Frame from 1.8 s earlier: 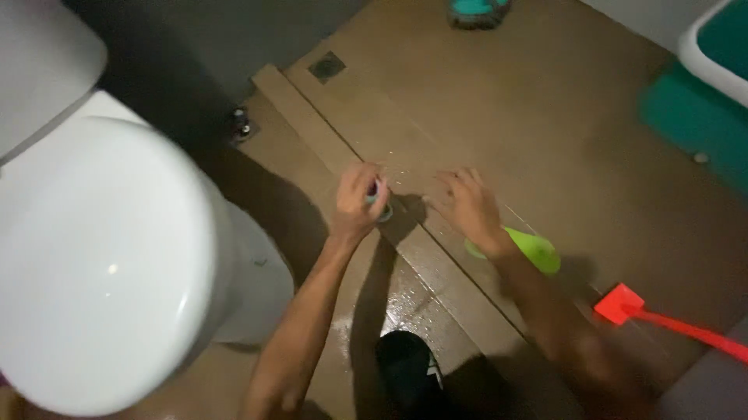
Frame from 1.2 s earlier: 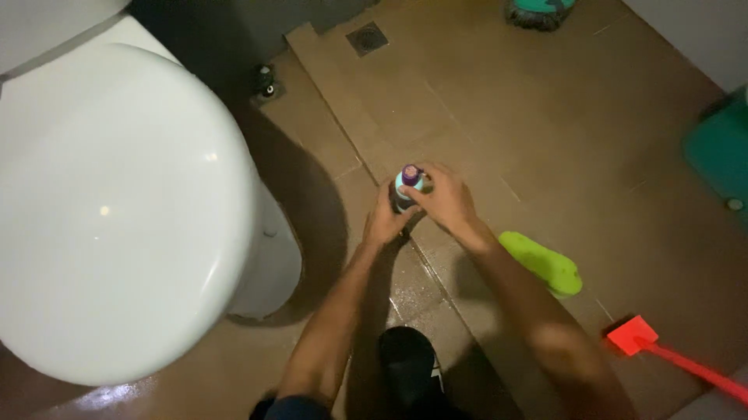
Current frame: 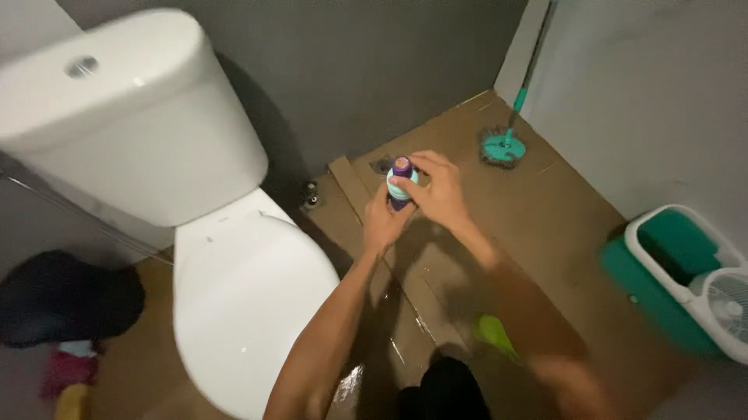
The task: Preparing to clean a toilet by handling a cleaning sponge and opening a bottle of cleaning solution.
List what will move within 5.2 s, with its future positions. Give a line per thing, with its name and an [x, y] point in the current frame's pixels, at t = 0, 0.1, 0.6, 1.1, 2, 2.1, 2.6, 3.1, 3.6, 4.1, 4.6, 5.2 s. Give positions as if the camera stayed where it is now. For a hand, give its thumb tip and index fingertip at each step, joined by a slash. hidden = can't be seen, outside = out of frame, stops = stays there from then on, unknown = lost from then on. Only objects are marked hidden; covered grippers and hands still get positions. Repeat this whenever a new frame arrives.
light blue cleaner bottle with purple label: [400, 189] [388, 175] [248, 38] outside outside outside outside outside outside [44, 210] [82, 76] [112, 101]
purple bottle cap: [402, 167] [391, 148] outside outside hidden hidden hidden hidden [70, 128] [130, 225] hidden hidden
left hand: [417, 200]/[401, 183] [406, 187]/[386, 168] outside unknown
right hand: [394, 181]/[408, 159] [380, 155]/[392, 133] unknown

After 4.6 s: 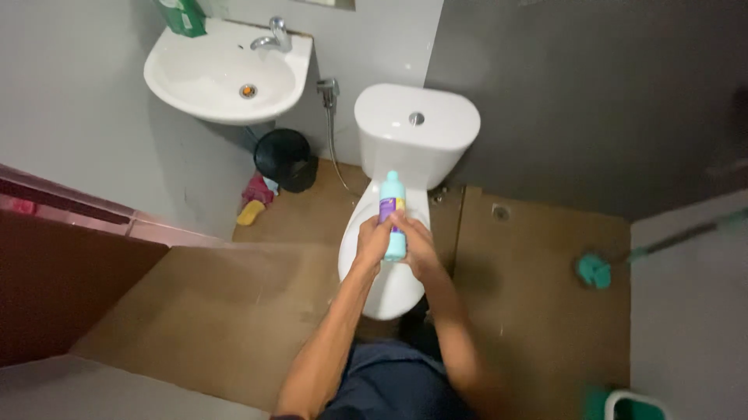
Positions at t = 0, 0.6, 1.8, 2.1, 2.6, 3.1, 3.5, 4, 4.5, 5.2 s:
light blue cleaner bottle with purple label: [393, 217] [397, 205] [414, 222] [418, 224] [365, 214] [418, 229] [401, 225] [380, 226] [433, 242] [384, 232]
left hand: [396, 213]/[396, 222] [400, 207]/[396, 211] [411, 223]/[412, 229] [415, 225]/[415, 230] [365, 217]/[369, 220] [420, 228]/[416, 232] [401, 225]/[401, 232] [379, 227]/[381, 232] [432, 243]/[431, 246] [383, 234]/[384, 237]
right hand: [398, 216]/[395, 223] [395, 197]/[388, 203] [414, 216]/[408, 220] [417, 218]/[410, 226] [361, 207]/[357, 213] [418, 221]/[411, 227] [400, 217]/[394, 222] [375, 218]/[371, 224] [433, 234]/[425, 240] [381, 225]/[377, 231]

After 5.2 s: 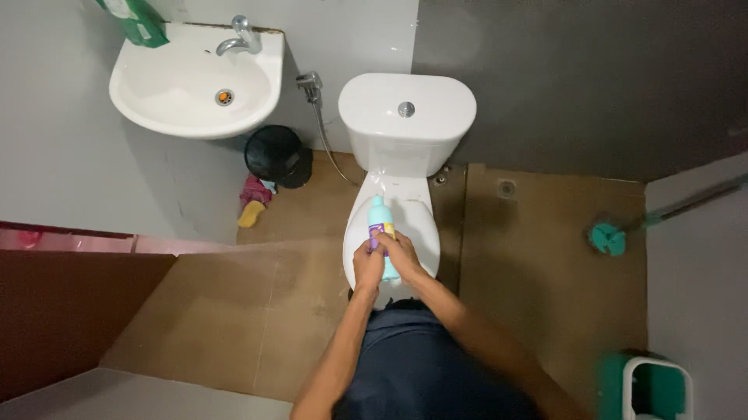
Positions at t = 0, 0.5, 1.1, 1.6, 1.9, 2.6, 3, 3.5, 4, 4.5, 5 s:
light blue cleaner bottle with purple label: [382, 238] [421, 229] [371, 226] [392, 228] [415, 231] [389, 230] [398, 228] [398, 234] [392, 235] [395, 237] [407, 227]
left hand: [381, 242]/[383, 242] [421, 233]/[420, 235] [372, 231]/[374, 230] [391, 234]/[392, 234] [414, 235]/[413, 239] [389, 234]/[391, 235] [398, 231]/[398, 231] [399, 239]/[401, 237] [391, 241]/[395, 241] [395, 243]/[399, 243] [408, 231]/[409, 233]
right hand: [377, 233]/[375, 238] [417, 224]/[412, 225] [365, 223]/[365, 229] [386, 224]/[384, 227] [410, 227]/[407, 229] [383, 226]/[380, 231] [393, 223]/[389, 226] [395, 230]/[391, 233] [387, 232]/[384, 236] [389, 234]/[387, 240] [403, 222]/[398, 227]

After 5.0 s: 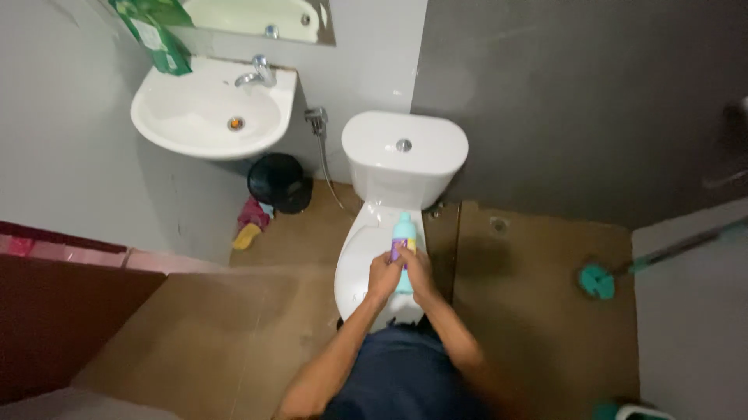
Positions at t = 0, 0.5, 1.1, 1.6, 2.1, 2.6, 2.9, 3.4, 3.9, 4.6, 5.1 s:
light blue cleaner bottle with purple label: [403, 252] [390, 252] [373, 274] [381, 265] [327, 247] [284, 259] [276, 278] [263, 263] [255, 228] [269, 271] [257, 251]
left hand: [404, 255]/[404, 258] [387, 257]/[391, 258] [372, 280]/[378, 280] [379, 269]/[381, 271] [326, 249]/[328, 251] [281, 258]/[286, 267] [272, 278]/[278, 285] [264, 265]/[270, 267] [254, 231]/[260, 234] [267, 273]/[272, 276] [253, 253]/[262, 255]
right hand: [400, 247]/[394, 252] [386, 246]/[380, 252] [371, 268]/[366, 271] [379, 260]/[374, 261] [324, 241]/[321, 242] [279, 252]/[278, 255] [271, 273]/[269, 275] [258, 255]/[257, 256] [247, 218]/[247, 222] [263, 265]/[261, 265] [253, 245]/[253, 246]

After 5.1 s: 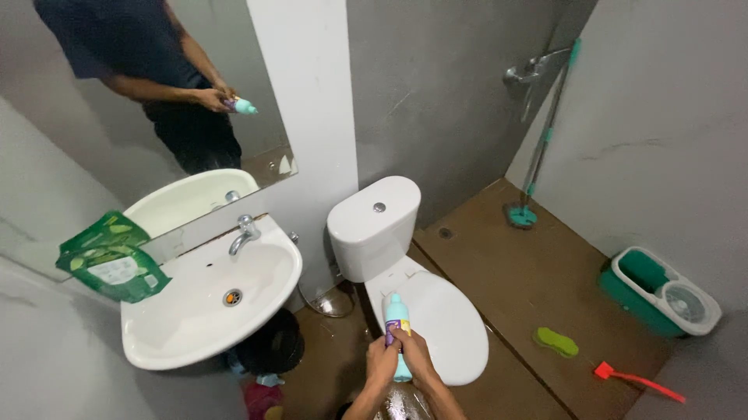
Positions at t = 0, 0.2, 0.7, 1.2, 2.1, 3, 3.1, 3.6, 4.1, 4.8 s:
light blue cleaner bottle with purple label: [397, 335] [387, 335] [394, 339] [394, 341] [402, 341] [407, 345] [404, 345] [392, 343] [406, 348] [400, 342]
left hand: [397, 338]/[397, 339] [385, 339]/[387, 338] [393, 343]/[395, 344] [392, 345]/[394, 346] [401, 344]/[400, 346] [407, 348]/[405, 350] [403, 350]/[404, 352] [392, 347]/[391, 348] [404, 354]/[404, 352] [400, 350]/[400, 348]
right hand: [396, 329]/[390, 335] [383, 329]/[378, 335] [391, 333]/[386, 338] [390, 335]/[385, 342] [397, 334]/[393, 343] [404, 339]/[399, 346] [402, 339]/[397, 347] [388, 336]/[385, 344] [403, 343]/[398, 348] [398, 338]/[393, 343]

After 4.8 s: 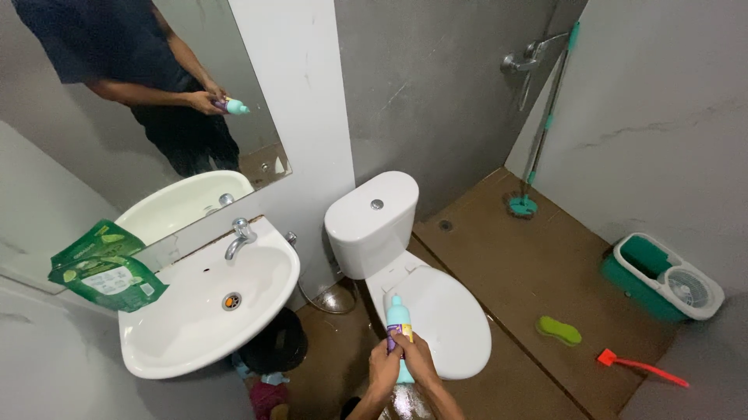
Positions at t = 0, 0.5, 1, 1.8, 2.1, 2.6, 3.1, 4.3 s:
light blue cleaner bottle with purple label: [400, 337] [391, 336] [410, 339] [382, 333] [401, 335] [403, 339] [382, 338] [401, 349]
left hand: [399, 345]/[400, 343] [391, 344]/[393, 340] [409, 345]/[410, 343] [381, 340]/[383, 334] [399, 343]/[401, 338] [401, 346]/[401, 342] [383, 344]/[384, 341] [402, 352]/[405, 355]
right hand: [397, 333]/[392, 338] [387, 332]/[384, 338] [407, 334]/[403, 337] [377, 329]/[375, 339] [397, 332]/[394, 338] [399, 335]/[395, 340] [378, 334]/[375, 340] [398, 344]/[394, 350]

